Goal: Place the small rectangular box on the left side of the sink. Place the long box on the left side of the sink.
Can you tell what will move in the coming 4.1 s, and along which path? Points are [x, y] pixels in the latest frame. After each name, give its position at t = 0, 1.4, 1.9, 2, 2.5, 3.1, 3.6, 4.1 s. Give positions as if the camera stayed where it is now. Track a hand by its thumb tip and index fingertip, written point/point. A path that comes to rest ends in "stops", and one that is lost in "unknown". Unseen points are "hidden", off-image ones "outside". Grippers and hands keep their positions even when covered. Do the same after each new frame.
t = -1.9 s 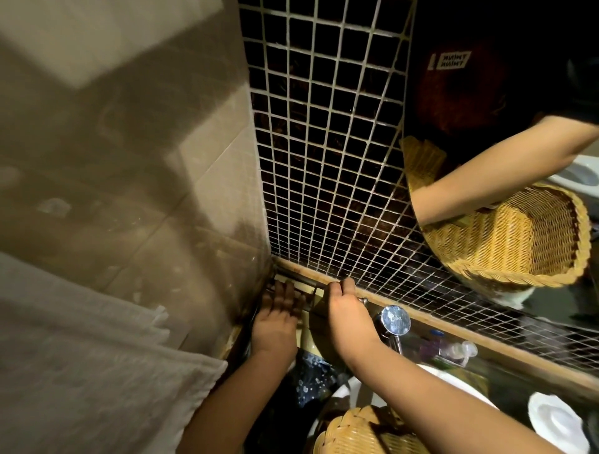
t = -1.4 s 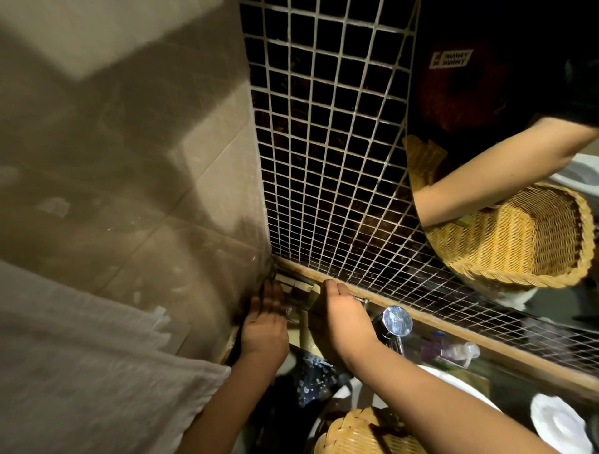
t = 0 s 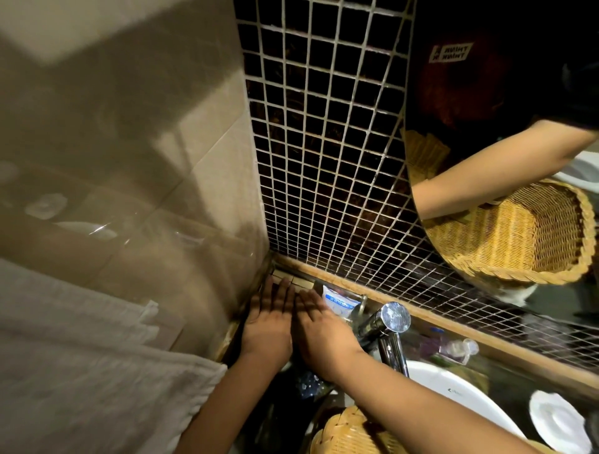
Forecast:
pale yellow rectangular box: [294, 304] [307, 316] stops
long pale yellow box: hidden outside outside outside outside [366, 346] [303, 302] [301, 311]
left hand: [291, 323]/[290, 283] outside outside outside outside/[388, 435] [330, 332]/[342, 312] [292, 324]/[298, 286] [294, 338]/[294, 305]
right hand: [295, 337]/[295, 294] outside outside outside outside [417, 382]/[394, 335] [334, 344]/[315, 291] [331, 341]/[312, 304]

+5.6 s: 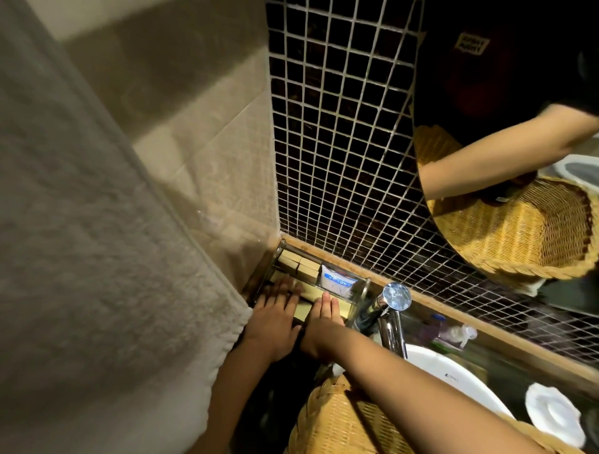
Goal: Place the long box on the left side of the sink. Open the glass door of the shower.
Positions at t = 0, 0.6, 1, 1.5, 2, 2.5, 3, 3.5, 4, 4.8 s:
left hand: [301, 322]/[297, 283] [291, 328]/[298, 283] [318, 310]/[316, 272] [518, 331]/[495, 247] unknown
right hand: [303, 328]/[324, 297] [308, 342]/[324, 298] [346, 326]/[354, 278] [559, 395]/outside unknown

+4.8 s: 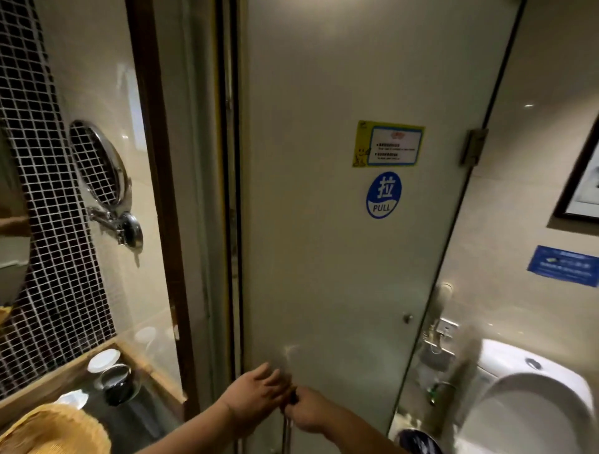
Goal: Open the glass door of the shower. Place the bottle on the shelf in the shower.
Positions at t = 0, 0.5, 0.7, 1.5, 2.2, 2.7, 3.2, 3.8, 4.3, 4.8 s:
frosted glass shower door: [346, 243] [383, 305] [416, 328] [528, 364] [598, 399] outside outside [492, 279] stops
right hand: [281, 402]/[280, 395] outside outside outside outside outside outside [216, 426]/[234, 372] outside outside

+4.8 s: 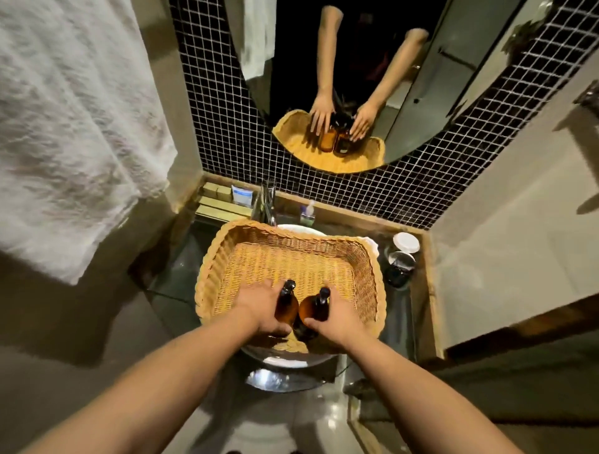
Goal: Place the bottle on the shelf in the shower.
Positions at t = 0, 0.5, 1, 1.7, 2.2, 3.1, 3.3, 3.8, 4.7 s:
amber pump bottle: [285, 308] [287, 302] [393, 226] outside outside outside outside outside outside
dark brown pump bottle: [312, 313] [311, 304] [417, 247] outside outside outside outside outside outside
left hand: [294, 328]/[279, 279] [292, 322]/[286, 292] [395, 253]/[388, 215] outside outside outside outside outside outside
right hand: [303, 321]/[326, 281] [299, 324]/[311, 295] [389, 273]/[412, 237] outside outside outside outside outside outside

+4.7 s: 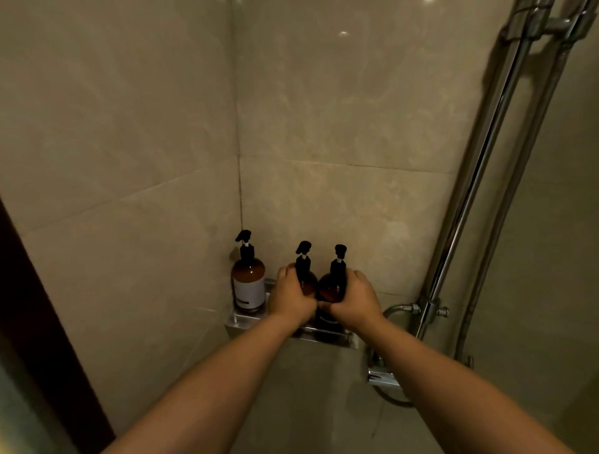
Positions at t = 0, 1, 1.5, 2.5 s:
amber pump bottle: [305, 286] [296, 290] [286, 286] [285, 286]
dark brown pump bottle: [331, 294] [324, 294] [315, 289] [313, 290]
left hand: [319, 295]/[304, 272] [296, 312]/[306, 263] [292, 312]/[295, 259] [295, 310]/[296, 258]
right hand: [317, 301]/[332, 276] [327, 307]/[317, 271] [316, 306]/[307, 268] [312, 316]/[305, 267]

